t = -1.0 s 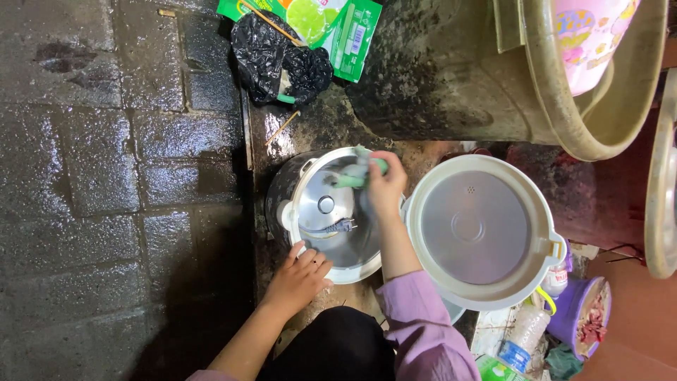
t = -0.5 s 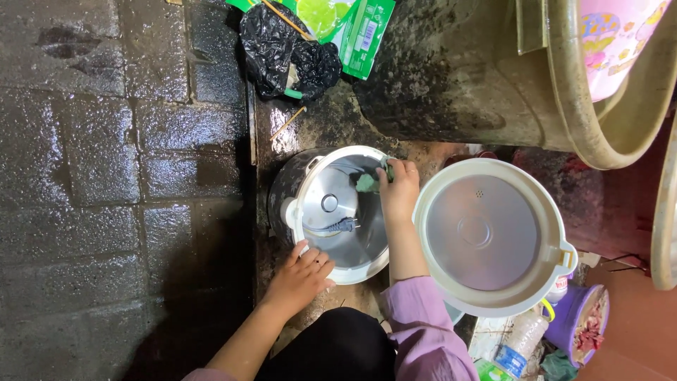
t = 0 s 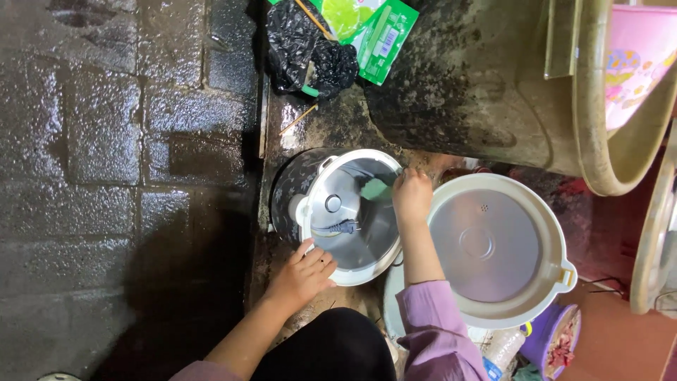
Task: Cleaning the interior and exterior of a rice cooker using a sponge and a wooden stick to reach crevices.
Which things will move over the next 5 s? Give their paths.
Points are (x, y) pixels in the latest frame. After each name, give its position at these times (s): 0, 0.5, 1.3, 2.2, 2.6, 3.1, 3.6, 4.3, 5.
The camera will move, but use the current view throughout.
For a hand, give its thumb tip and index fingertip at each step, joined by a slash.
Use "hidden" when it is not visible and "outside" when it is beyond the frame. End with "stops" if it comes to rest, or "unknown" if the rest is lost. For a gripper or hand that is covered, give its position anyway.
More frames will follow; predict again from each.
green sponge cloth: (379, 188) (385, 187) (383, 175) (396, 170) (387, 175) (373, 165) (364, 163) (379, 171) (383, 167)
left hand: (334, 282)/(333, 261) (339, 285)/(334, 264) (344, 279)/(336, 261) (339, 283)/(333, 262) (341, 281)/(333, 263) (344, 277)/(336, 261) (346, 275)/(339, 258) stops
right hand: (407, 177)/(406, 182) (402, 172)/(405, 168) (401, 169)/(405, 159) (403, 162)/(423, 156) (398, 164)/(408, 153) (387, 156)/(393, 154) (375, 154)/(391, 151) (400, 159)/(401, 155) (404, 159)/(406, 149)

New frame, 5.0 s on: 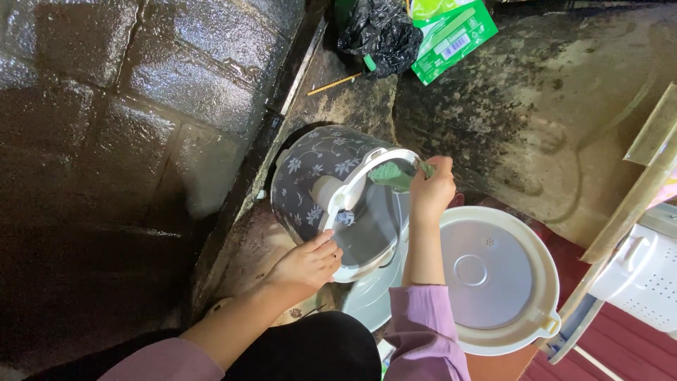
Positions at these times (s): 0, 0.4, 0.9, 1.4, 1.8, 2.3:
right hand: (422, 174)/(429, 166) (413, 161)/(423, 153) (421, 181)/(426, 162) (405, 170)/(417, 153) (418, 173)/(431, 160) (393, 170)/(403, 159)

